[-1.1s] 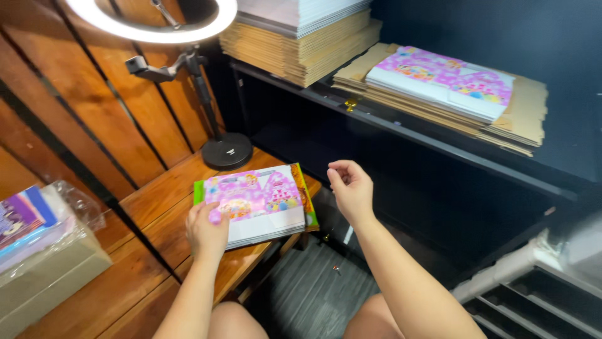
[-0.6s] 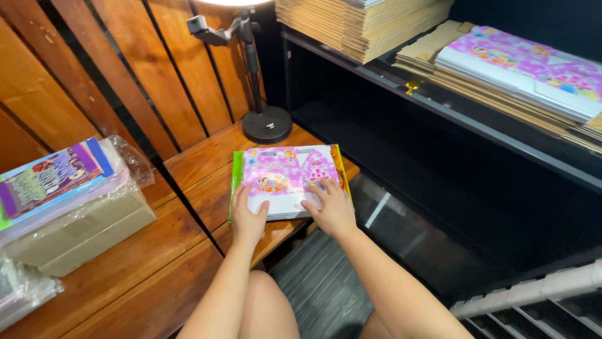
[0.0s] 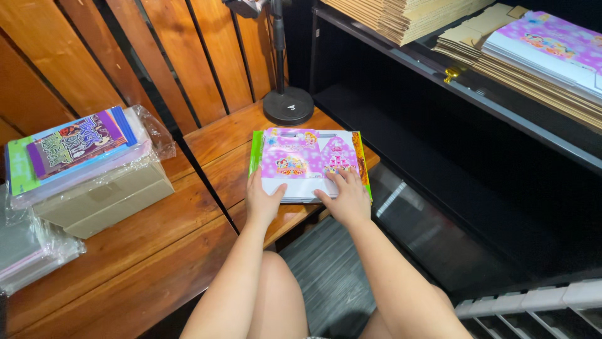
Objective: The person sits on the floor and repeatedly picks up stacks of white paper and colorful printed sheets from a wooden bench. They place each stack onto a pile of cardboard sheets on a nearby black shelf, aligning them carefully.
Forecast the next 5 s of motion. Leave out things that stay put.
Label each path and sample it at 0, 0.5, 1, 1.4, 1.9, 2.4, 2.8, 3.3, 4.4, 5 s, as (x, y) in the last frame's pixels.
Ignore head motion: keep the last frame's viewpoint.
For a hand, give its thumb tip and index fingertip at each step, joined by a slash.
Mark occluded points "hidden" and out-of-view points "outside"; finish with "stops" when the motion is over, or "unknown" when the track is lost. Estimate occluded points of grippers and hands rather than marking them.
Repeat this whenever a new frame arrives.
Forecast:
pink princess-print flat gift box sheet: (309, 163) (309, 163) (311, 162) (312, 162) (310, 155) (308, 153) (315, 143) (411, 63) outside (587, 50)
left hand: (286, 187)/(259, 167) (284, 187)/(261, 168) (279, 177)/(264, 157) (279, 177)/(260, 160) (275, 178)/(257, 158) (274, 180)/(255, 160) (275, 173)/(256, 152) (337, 104)/(318, 73) (525, 21)/(508, 1) (515, 36)/(495, 24)
right hand: (316, 191)/(327, 176) (316, 190)/(327, 175) (317, 190)/(327, 175) (318, 189)/(328, 173) (347, 171)/(359, 154) (359, 170)/(364, 160) (371, 164)/(375, 149) (499, 112)/(517, 85) outside outside

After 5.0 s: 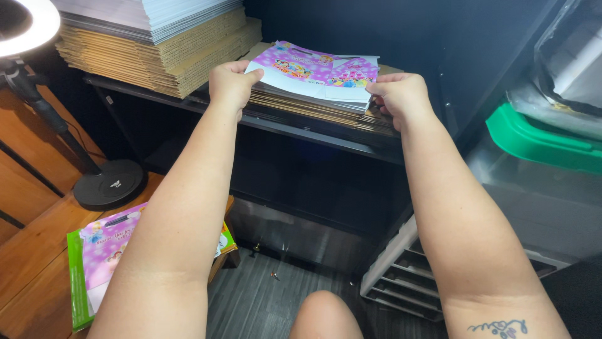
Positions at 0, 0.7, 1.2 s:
left hand: (263, 72)/(248, 64) (254, 70)/(231, 68) (269, 249)/(275, 247)
right hand: (364, 84)/(372, 83) (374, 80)/(389, 72) (316, 279)/(313, 270)

